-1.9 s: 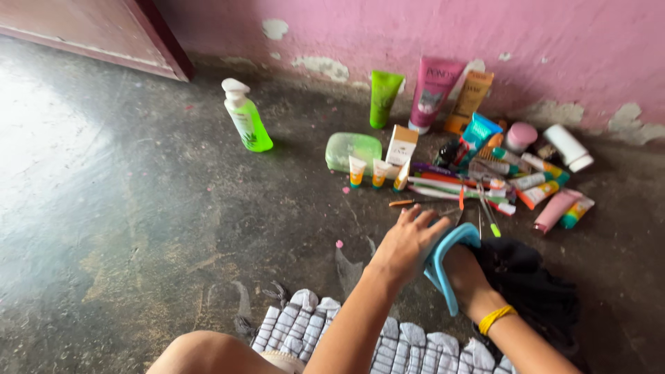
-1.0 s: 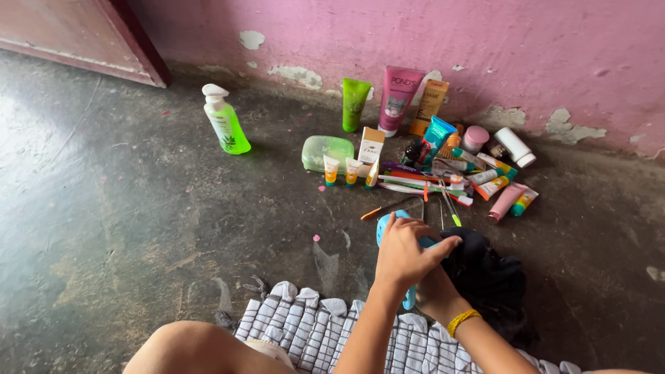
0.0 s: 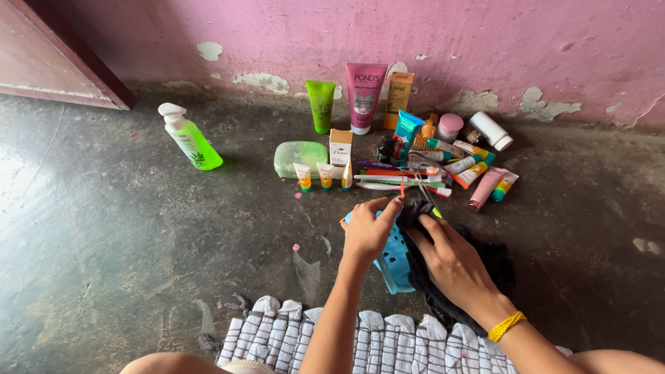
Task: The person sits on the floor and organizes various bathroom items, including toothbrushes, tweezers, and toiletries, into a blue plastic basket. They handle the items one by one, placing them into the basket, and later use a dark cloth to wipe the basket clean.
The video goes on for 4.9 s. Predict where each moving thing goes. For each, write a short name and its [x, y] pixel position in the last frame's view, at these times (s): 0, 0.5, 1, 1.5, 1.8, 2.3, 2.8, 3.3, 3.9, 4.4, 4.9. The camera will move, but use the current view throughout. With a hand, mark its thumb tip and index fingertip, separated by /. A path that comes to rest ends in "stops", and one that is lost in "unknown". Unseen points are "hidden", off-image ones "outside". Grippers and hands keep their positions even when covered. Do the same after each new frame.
blue plastic basket: [391, 256] [395, 249] [382, 243] [393, 237] [383, 238] [385, 242] [380, 238] [392, 246] [393, 247] [391, 256] [408, 241]
dark cloth: [457, 270] [460, 277] [455, 269] [450, 265] [446, 268] [459, 267] [458, 262] [456, 267] [482, 272] [485, 267] [490, 275]
left hand: [400, 200]/[391, 200] [393, 197]/[388, 201] [394, 198]/[389, 204] [395, 200]/[385, 206] [394, 198]/[381, 203] [400, 205]/[395, 214] [411, 221]/[402, 223] [397, 201]/[392, 208] [391, 201]/[386, 207] [400, 220]/[393, 221] [404, 183]/[396, 200]
right hand: [433, 247]/[414, 225] [432, 257]/[421, 235] [403, 272]/[398, 232] [414, 281]/[406, 252] [410, 250]/[410, 238] [387, 266]/[374, 241] [383, 265]/[372, 244] [448, 298]/[421, 293] [472, 267]/[467, 241] [482, 216]/[486, 205] [490, 216]/[497, 218]

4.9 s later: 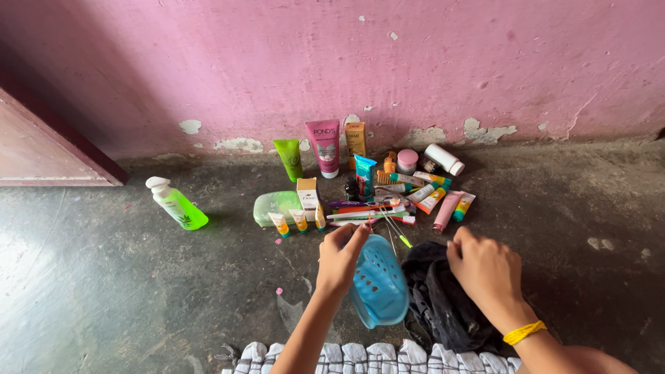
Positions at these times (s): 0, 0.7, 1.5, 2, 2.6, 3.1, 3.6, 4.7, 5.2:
blue plastic basket: [378, 280] [453, 226] [538, 198] [539, 214] [509, 218] [512, 230] [508, 234] stops
dark cloth: [445, 299] [445, 299] [445, 299] [456, 303] [349, 313] [335, 329] [335, 336] stops
green-handled metal tongue cleaner: [396, 231] [396, 231] [396, 231] [396, 231] [396, 231] [396, 231] [396, 231] [396, 245] [388, 252]
left hand: [365, 228]/[363, 243] [449, 293]/[406, 207] [486, 286]/[466, 225] [441, 317]/[466, 289] [358, 303]/[356, 282] [364, 291]/[357, 292] [350, 280]/[357, 284] [301, 259]/[299, 249] [311, 259]/[311, 250]
right hand: [449, 247]/[458, 247] [465, 231]/[482, 205] [582, 218]/[594, 208] [583, 230]/[598, 220] [554, 227]/[568, 218] [564, 237]/[569, 225] [585, 221]/[607, 205] [405, 253]/[399, 235] [399, 263]/[390, 253]

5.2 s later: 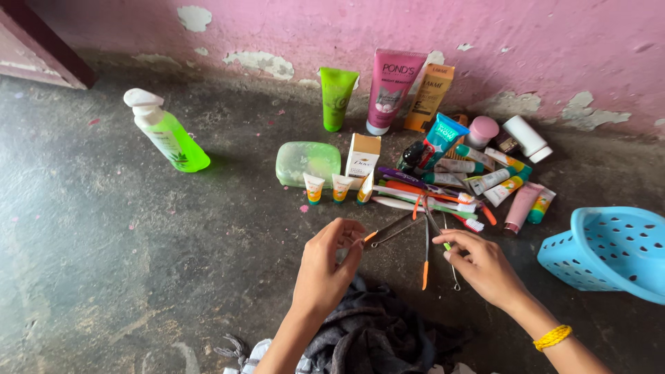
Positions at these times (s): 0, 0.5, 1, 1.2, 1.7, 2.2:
orange carrot-shaped toothbrush: [424, 192] [422, 191] [456, 192] [508, 180] [454, 248] [423, 262]
left hand: [360, 244]/[360, 231] [355, 239]/[357, 224] [353, 243]/[357, 231] [358, 254]/[360, 241] [377, 282]/[378, 251] [395, 282]/[393, 271]
right hand: [450, 253]/[439, 238] [463, 201]/[467, 180] [494, 191]/[505, 183] [545, 168]/[554, 165] [520, 255]/[514, 250] [454, 273]/[444, 253]

